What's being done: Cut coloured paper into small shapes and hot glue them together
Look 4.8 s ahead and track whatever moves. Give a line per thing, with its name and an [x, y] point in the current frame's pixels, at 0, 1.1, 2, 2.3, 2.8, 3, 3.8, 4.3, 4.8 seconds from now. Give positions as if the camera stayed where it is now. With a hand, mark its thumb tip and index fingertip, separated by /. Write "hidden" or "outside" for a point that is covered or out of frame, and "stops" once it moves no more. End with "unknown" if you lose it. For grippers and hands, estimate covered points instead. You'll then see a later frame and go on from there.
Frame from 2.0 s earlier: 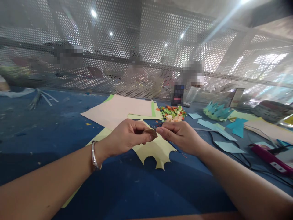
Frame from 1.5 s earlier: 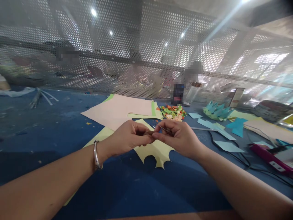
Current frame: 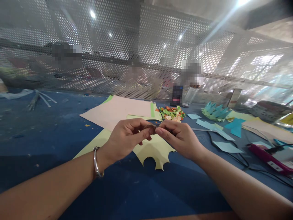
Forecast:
round cardboard disc: [152, 128] [155, 152] [130, 171] stops
small thread snips: [158, 123] [158, 121] [162, 125] [160, 124] [161, 125] [161, 122] [160, 134] [156, 142] [159, 129]
yellow paper with scalloped edge: [154, 150] [154, 150] [148, 144] [144, 144] [135, 112] [133, 111] [130, 110] stops
left hand: [155, 130]/[156, 131] [160, 154]/[153, 160] [135, 135]/[128, 129] [131, 120]/[128, 119] [122, 111]/[117, 108] [120, 111]/[114, 107] unknown
right hand: [156, 130]/[160, 138] [156, 125]/[163, 133] [154, 129]/[163, 135] [155, 129]/[164, 134] [156, 128]/[163, 134] [157, 126]/[165, 133] [151, 138]/[163, 141] [148, 147]/[153, 146] [151, 134]/[155, 133]

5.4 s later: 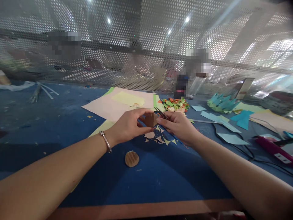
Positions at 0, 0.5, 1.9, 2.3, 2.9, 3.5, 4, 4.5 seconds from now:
round cardboard disc: [151, 120] [150, 120] [157, 116] stops
small thread snips: [161, 114] [162, 114] [167, 110] [167, 109] [167, 111] [168, 111] [166, 111] [168, 113]
left hand: [154, 130]/[156, 113] [155, 131]/[157, 116] [121, 119]/[122, 122] [113, 126]/[126, 119] [121, 129]/[131, 118] [129, 120]/[127, 116] [129, 125]/[129, 110] unknown
right hand: [155, 119]/[163, 125] [155, 119]/[163, 127] [160, 114]/[165, 120] [161, 114]/[166, 120] [161, 115]/[167, 122] stops

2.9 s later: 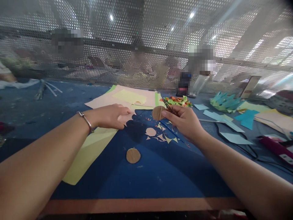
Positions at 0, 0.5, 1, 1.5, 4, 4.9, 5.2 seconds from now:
round cardboard disc: [158, 113] [159, 113] [158, 114] [159, 114] [160, 109] [174, 111] [168, 103]
small thread snips: [169, 108] [170, 108] [167, 108] [169, 111] [173, 104] [178, 101] [182, 100]
peach paper with scalloped edge: [110, 104] [110, 103] [109, 104] hidden [131, 70] [147, 97] [140, 92]
left hand: [122, 126]/[132, 115] [131, 117]/[128, 114] [131, 122]/[130, 108] unknown
right hand: [162, 112]/[168, 119] [162, 112]/[167, 119] [161, 113]/[167, 120] [162, 114]/[168, 120] [167, 108]/[167, 113] [169, 105]/[175, 115] [173, 101]/[174, 108]

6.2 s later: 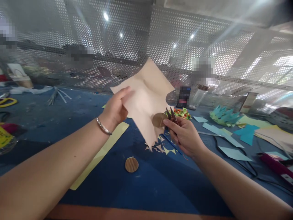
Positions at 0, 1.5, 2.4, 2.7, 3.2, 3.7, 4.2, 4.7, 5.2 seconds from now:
round cardboard disc: [159, 120] [151, 127] [151, 127] [152, 126] [152, 127] [151, 120] [153, 125] [151, 116] [156, 117]
small thread snips: [172, 116] [161, 131] [161, 131] [168, 128] [168, 129] [167, 121] [167, 118] [164, 120] [165, 118]
peach paper with scalloped edge: [146, 101] [136, 108] [136, 108] [136, 107] [135, 107] [133, 104] [136, 107] [129, 108] [131, 111]
left hand: [132, 87]/[134, 88] [150, 115]/[156, 120] [154, 127]/[157, 125] [154, 127]/[156, 123] [154, 128]/[157, 125] [154, 121]/[156, 116] [158, 125]/[160, 121] [153, 116]/[154, 110] [157, 119]/[159, 114]
right hand: [163, 120]/[167, 125] [154, 134]/[154, 130] [154, 135]/[154, 126] [163, 127]/[160, 120] [163, 130]/[158, 123] [159, 123]/[162, 129] [160, 123]/[162, 126] [166, 114]/[163, 128] [166, 113]/[165, 128]

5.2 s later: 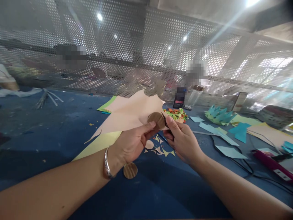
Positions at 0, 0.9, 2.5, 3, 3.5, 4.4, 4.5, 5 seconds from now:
round cardboard disc: [156, 120] [157, 121] hidden [152, 125] [152, 126] [151, 129] [151, 129] [149, 127]
small thread snips: [165, 121] [166, 120] [162, 126] [162, 128] stops
peach paper with scalloped edge: [130, 114] [131, 112] hidden [135, 103] [138, 102] [142, 104] [142, 104] [142, 102]
right hand: [167, 116]/[166, 131] [167, 116]/[166, 132] [163, 121]/[168, 137] [162, 123]/[167, 138] [160, 123]/[167, 139] stops

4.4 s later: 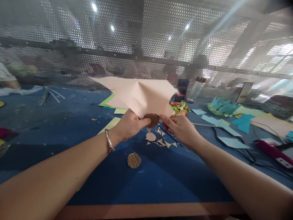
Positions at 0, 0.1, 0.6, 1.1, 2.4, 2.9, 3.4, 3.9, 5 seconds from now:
round cardboard disc: [152, 120] [152, 120] [150, 118] [150, 121] [148, 114] [152, 116] [154, 117] [153, 116] [153, 120]
small thread snips: [162, 121] [162, 121] [161, 119] [164, 112] [158, 112] [160, 114] [162, 116] [162, 115] [164, 117]
peach paper with scalloped edge: [142, 95] [142, 95] [142, 93] [146, 95] [149, 103] [147, 104] [150, 104] stops
left hand: [153, 120]/[156, 116] [153, 121]/[156, 117] [152, 119]/[157, 111] [154, 122]/[158, 118] [155, 113]/[154, 110] [159, 115]/[156, 112] [161, 116]/[160, 116] [161, 116]/[160, 115] [162, 121]/[161, 120]
right hand: [159, 116]/[167, 132] [159, 116]/[167, 132] [160, 115]/[166, 131] [159, 117]/[160, 124] [161, 113]/[159, 126] [162, 113]/[162, 126] [162, 113]/[165, 128] [163, 114]/[168, 127] [163, 117]/[169, 130]

